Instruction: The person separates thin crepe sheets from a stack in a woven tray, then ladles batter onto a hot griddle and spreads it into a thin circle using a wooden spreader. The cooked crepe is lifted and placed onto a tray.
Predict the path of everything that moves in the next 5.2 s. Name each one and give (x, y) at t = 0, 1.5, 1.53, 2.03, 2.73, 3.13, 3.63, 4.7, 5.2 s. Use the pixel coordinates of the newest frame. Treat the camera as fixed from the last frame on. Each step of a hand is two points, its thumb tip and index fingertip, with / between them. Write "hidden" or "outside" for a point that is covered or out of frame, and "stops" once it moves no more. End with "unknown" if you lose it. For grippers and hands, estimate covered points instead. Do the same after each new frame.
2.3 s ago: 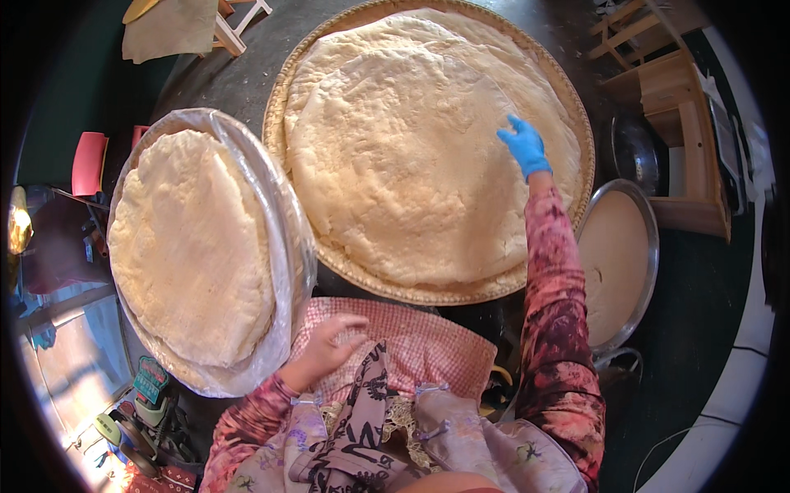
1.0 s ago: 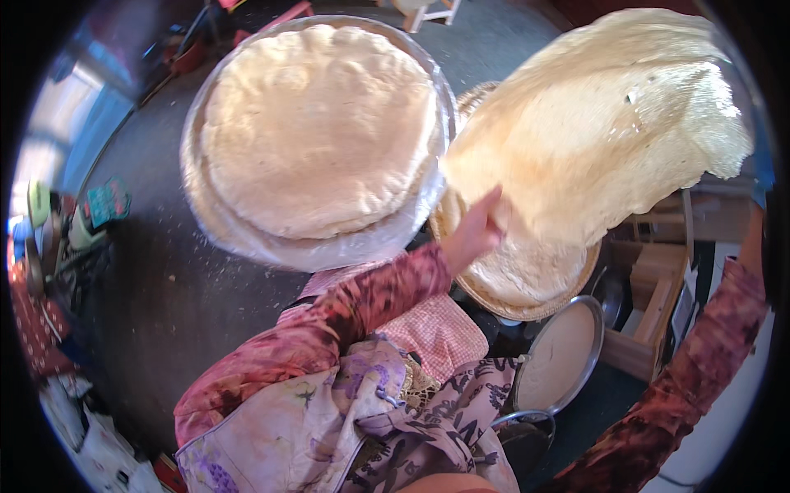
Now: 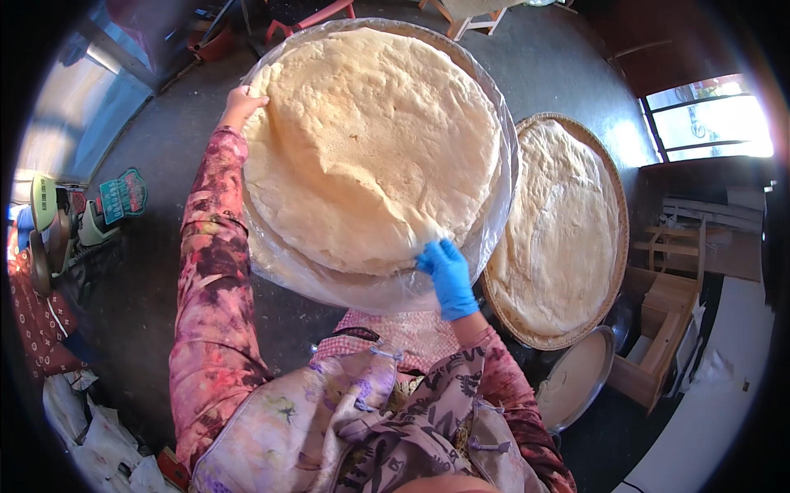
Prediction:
thin round crepe: (377, 148) (603, 236) (603, 236) (603, 236) (603, 236) hidden hidden hidden hidden
thin round crepe: (565, 228) (574, 255) (573, 257) (604, 281) (446, 123) (349, 144) (343, 139) stops
thin round crepe: hidden hidden hidden (555, 225) (555, 225) (555, 225) (555, 225) (519, 207) (571, 230)
left hand: (269, 98)/(263, 92) (540, 222)/(536, 223) (542, 225)/(538, 226) (640, 231)/(636, 229) outside (239, 103)/(237, 101) (267, 95)/(255, 72) (492, 304)/(491, 298) (511, 248)/(495, 248)
right hand: (431, 242)/(429, 234) (529, 314)/(534, 305) (529, 315)/(534, 306) (571, 340)/(557, 318) (546, 266)/(553, 244) (422, 243)/(423, 237) (416, 230)/(437, 196) (572, 266)/(573, 272) (644, 204)/(642, 207)

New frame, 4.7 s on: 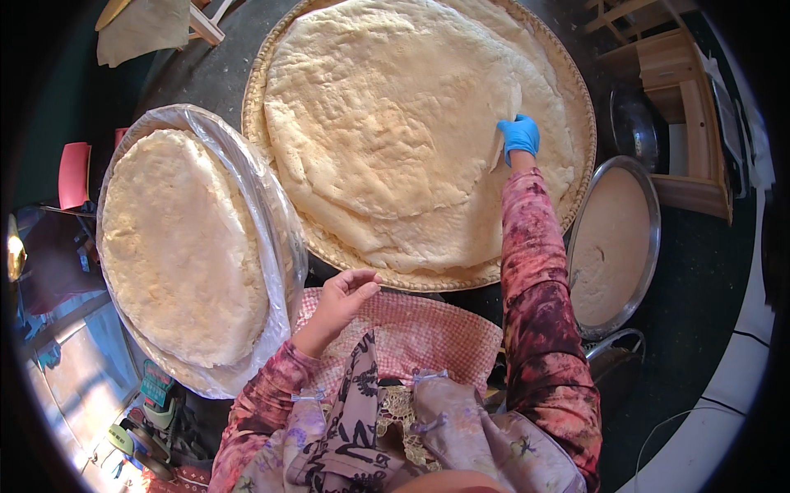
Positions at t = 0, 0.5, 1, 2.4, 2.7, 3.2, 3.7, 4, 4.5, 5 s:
thin round crepe: (389, 113) (418, 103) (145, 33) (168, 249) (168, 249) (168, 249) (168, 249) (168, 249) (168, 249) hidden
thin round crepe: hidden hidden (433, 128) (433, 128) (433, 128) (452, 135) (469, 151) (471, 158) (134, 258) (186, 254)
left hand: (374, 284)/(376, 272) (361, 196)/(364, 199) (65, 221)/(66, 198) (271, 324)/(260, 307) (310, 255)/(304, 235) (363, 110)/(347, 113) (488, 73)/(480, 62) outside (80, 290)/(79, 273) (156, 301)/(152, 293)
right hand: (500, 121)/(511, 123) outside unknown

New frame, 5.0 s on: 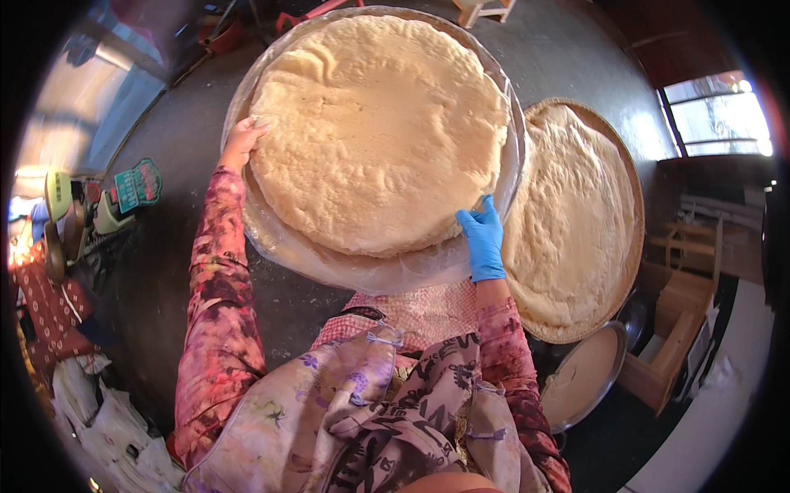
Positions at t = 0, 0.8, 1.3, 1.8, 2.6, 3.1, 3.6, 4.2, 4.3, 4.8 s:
thin round crepe: (570, 219) (570, 219) (563, 220) (629, 233) (409, 93) (378, 129) (424, 113) stops
thin round crepe: hidden hidden hidden hidden hidden (571, 222) (571, 222) (543, 227) (546, 229) (593, 234)
left hand: (267, 126)/(264, 117) (488, 283)/(488, 270) (481, 272)/(476, 267) (527, 252)/(518, 248) (280, 81)/(281, 72) (271, 145)/(264, 138) (398, 143)/(390, 126) (530, 149)/(522, 137) (532, 152)/(526, 144) (642, 217)/(639, 210)
right hand: (458, 208)/(475, 190) (580, 265)/(591, 262) (595, 245)/(596, 249) (701, 195)/(702, 191) (544, 165)/(547, 152) (467, 179)/(501, 162) (491, 245)/(520, 222) (489, 307)/(497, 292) (488, 307)/(495, 293) (502, 312)/(498, 300)

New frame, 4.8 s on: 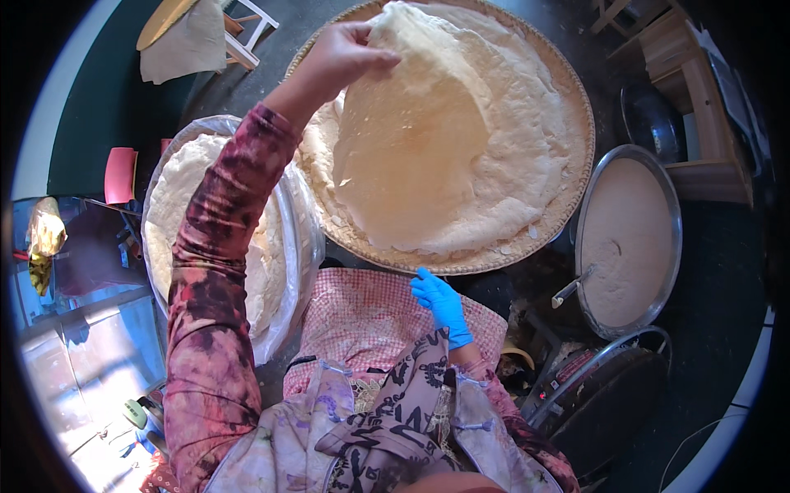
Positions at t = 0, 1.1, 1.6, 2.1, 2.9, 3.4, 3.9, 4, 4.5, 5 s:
thin round crepe: (411, 129) (229, 241) (241, 230) (211, 243) (211, 243) (211, 243) (211, 243) (211, 243) hidden hidden
thin round crepe: hidden (442, 117) (442, 117) (442, 117) (401, 122) outside (86, 169) (128, 247) (222, 239) (225, 237)
left hand: (395, 54)/(395, 49) (186, 302)/(184, 295) (185, 302)/(179, 299) (304, 283)/(297, 256) (332, 150)/(330, 137) (299, 26)/(272, 4) (59, 268)/(58, 266) (87, 312)/(83, 310) (197, 318)/(195, 309) (227, 354)/(233, 343)
right hand: (427, 283)/(421, 271) (259, 242)/(270, 218) (255, 278)/(241, 243) (382, 169)/(394, 132) (432, 41)/(429, 38) unknown

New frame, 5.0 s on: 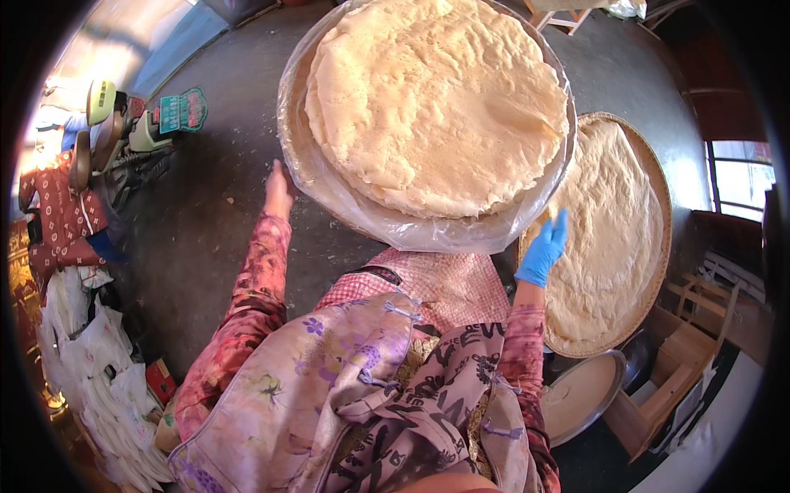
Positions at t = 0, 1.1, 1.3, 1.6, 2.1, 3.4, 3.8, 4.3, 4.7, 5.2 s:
large clear plastic bag: (426, 121) (427, 119) (427, 123) (428, 125) (430, 128) (437, 118) (438, 119) (441, 122) (480, 116) (449, 119)
left hand: (278, 157)/(291, 153) (332, 177)/(343, 174) (306, 196)/(312, 197) (306, 167)/(319, 165) (321, 114)/(333, 96) outside outside outside outside (306, 43)/(297, 41)
right hand: (539, 219)/(552, 203) (486, 230)/(494, 220) (476, 227)/(480, 219) (504, 232)/(494, 226) (524, 210)/(493, 197) (605, 101)/(609, 95) (626, 121)/(610, 117) (600, 78)/(592, 80) (669, 110)/(655, 81) (532, 166)/(547, 153)

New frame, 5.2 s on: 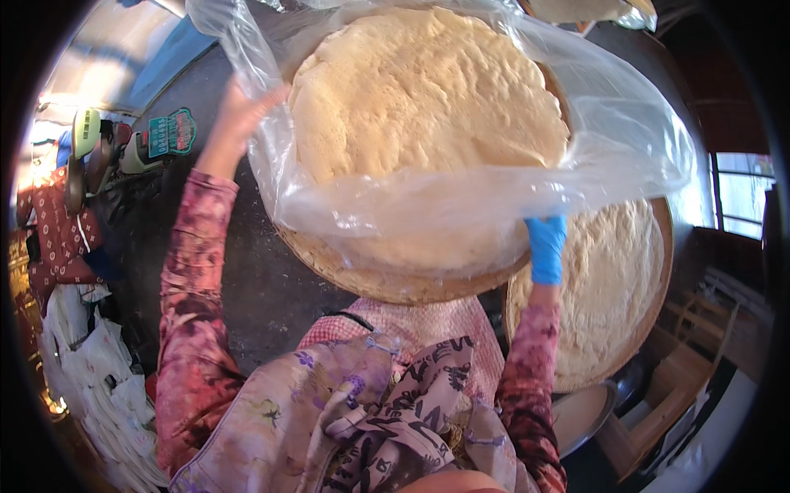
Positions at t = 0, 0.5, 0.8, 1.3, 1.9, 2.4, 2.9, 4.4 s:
thin round crepe: (426, 129) (420, 125) (421, 119) (421, 135) (421, 135) (422, 127) (414, 147) (414, 147)
large clear plastic bag: (438, 154) (418, 142) (414, 144) (416, 150) (434, 139) (423, 150) (416, 133) (391, 171)
left hand: (273, 82)/(266, 77) (164, 50)/(171, 56) (151, 60)/(151, 64) (165, 138)/(150, 116) (277, 22)/(264, 1) outside outside (217, 177)/(163, 170)
right hand: (527, 207)/(544, 192) (600, 215)/(596, 209) (628, 209)/(621, 203) (582, 263)/(573, 251) (566, 248)/(563, 240) (586, 266)/(582, 249) (695, 210)/(707, 196) (435, 210)/(441, 185)

